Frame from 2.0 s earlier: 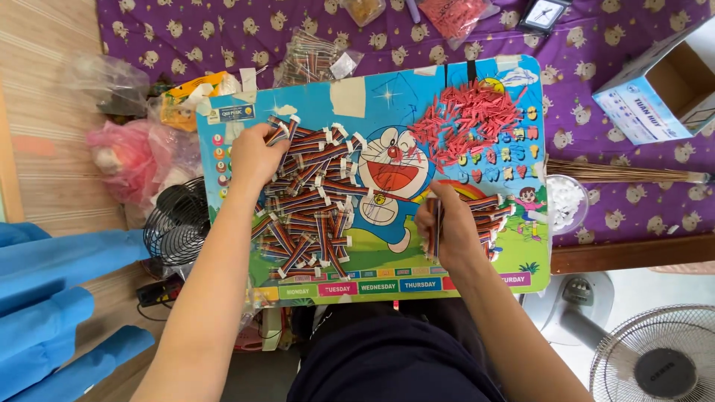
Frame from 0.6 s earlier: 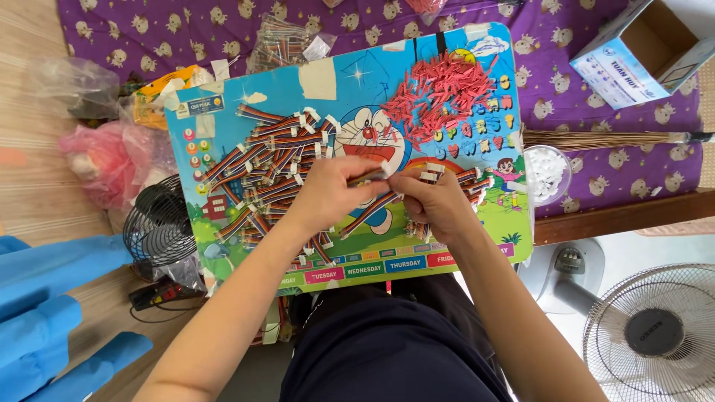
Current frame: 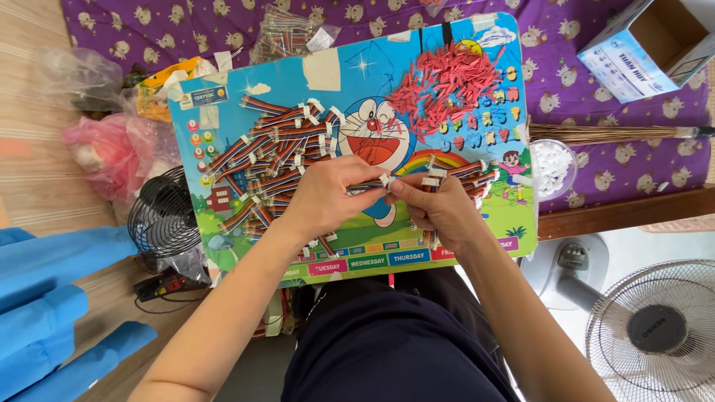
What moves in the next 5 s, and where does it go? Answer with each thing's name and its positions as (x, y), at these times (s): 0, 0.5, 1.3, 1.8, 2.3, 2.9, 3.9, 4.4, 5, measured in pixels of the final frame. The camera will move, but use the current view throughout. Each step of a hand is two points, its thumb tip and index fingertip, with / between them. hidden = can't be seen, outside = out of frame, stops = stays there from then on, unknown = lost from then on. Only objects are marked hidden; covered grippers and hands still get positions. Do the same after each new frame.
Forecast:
bundle of ribbon cables: (431, 209) (430, 206) (407, 198) (387, 183) (438, 211) (431, 194) (426, 208) (429, 211) (423, 207)
ribbon cable with white connector: (363, 186) (355, 195) hidden hidden (378, 195) (370, 182) hidden hidden hidden
ribbon cable with white connector: (269, 107) (269, 107) (247, 93) (279, 152) (328, 149) (387, 146) (360, 180) (355, 195) (350, 194)
left hand: (382, 192)/(386, 177) (373, 189)/(384, 176) (268, 110)/(267, 94) (299, 165)/(302, 161) (378, 129)/(369, 126) (395, 163)/(402, 147) (381, 182)/(382, 166) (371, 193)/(386, 176) (367, 191)/(373, 164)
right hand: (390, 191)/(387, 188) (391, 191)/(387, 186) (404, 168)/(398, 180) (352, 164)/(350, 155) (410, 186)/(405, 176) (401, 163)/(400, 162) (392, 181)/(390, 182) (390, 189)/(385, 186) (387, 191)/(386, 196)

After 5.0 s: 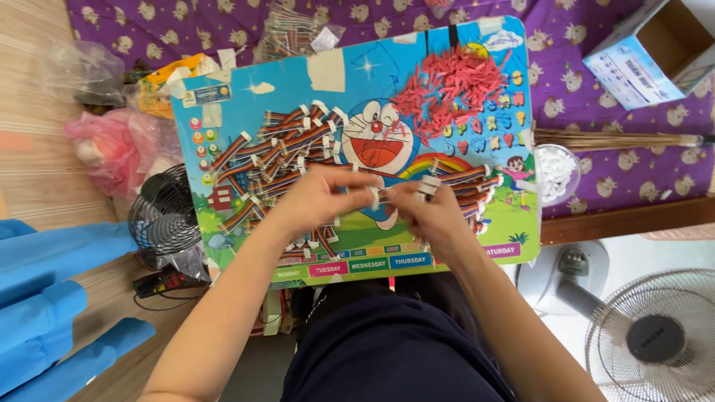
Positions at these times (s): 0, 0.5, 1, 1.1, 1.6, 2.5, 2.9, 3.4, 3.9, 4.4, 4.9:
bundle of ribbon cables: (427, 210) (426, 209) (438, 207) (441, 206) (432, 203) (433, 214) (433, 210) (429, 205) (416, 197) (440, 206) (430, 205)
ribbon cable with white connector: (354, 195) (370, 195) (384, 195) (388, 187) hidden hidden hidden hidden hidden hidden hidden
ribbon cable with white connector: (285, 116) (292, 117) (330, 138) (338, 142) (382, 166) (362, 200) (372, 196) (380, 194) (387, 192) (392, 191) (391, 180)
ribbon cable with white connector: hidden hidden hidden hidden hidden hidden hidden (289, 131) (305, 141) (347, 139) (396, 136)
left hand: (371, 192)/(377, 165) (312, 136)/(310, 127) (392, 134)/(384, 130) (395, 134)/(387, 130) (394, 180)/(396, 169) (376, 197)/(389, 181) (388, 198)/(394, 183) (302, 143)/(293, 135) (318, 157)/(313, 149) (402, 130)/(394, 124) (414, 144)/(416, 134)
right hand: (391, 193)/(390, 198) (397, 177)/(395, 177) (411, 181)/(411, 177) (415, 175)/(416, 172) (400, 179)/(400, 171) (392, 198)/(389, 191) (390, 197)/(385, 187) (425, 168)/(426, 180) (392, 167)/(388, 160) (413, 178)/(413, 171) (420, 156)/(410, 162)

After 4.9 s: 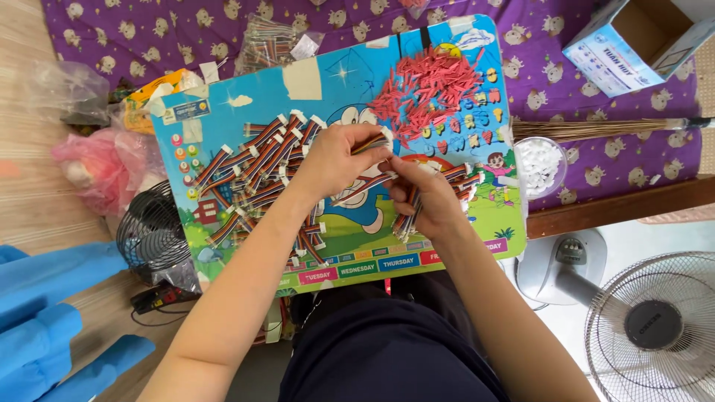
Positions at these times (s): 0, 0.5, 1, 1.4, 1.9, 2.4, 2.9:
bundle of ribbon cables: (409, 209) (408, 216) (408, 223) (408, 224) (415, 224) (406, 226) (409, 208)
ribbon cable with white connector: (361, 189) (361, 228) hidden hidden hidden hidden hidden
ribbon cable with white connector: (369, 143) (351, 186) (339, 199) (338, 200) (342, 211) (340, 214) hidden
left hand: (387, 150)/(389, 140) (375, 195)/(376, 180) (358, 206)/(361, 189) (363, 207)/(368, 194) (356, 208)/(371, 191) (356, 214)/(362, 197) (281, 154)/(272, 146)
right hand: (395, 161)/(387, 167) (379, 189)/(378, 190) (370, 202)/(371, 185) (370, 202)/(368, 201) (371, 211)/(366, 201) (366, 208)/(363, 209) (383, 180)/(398, 179)

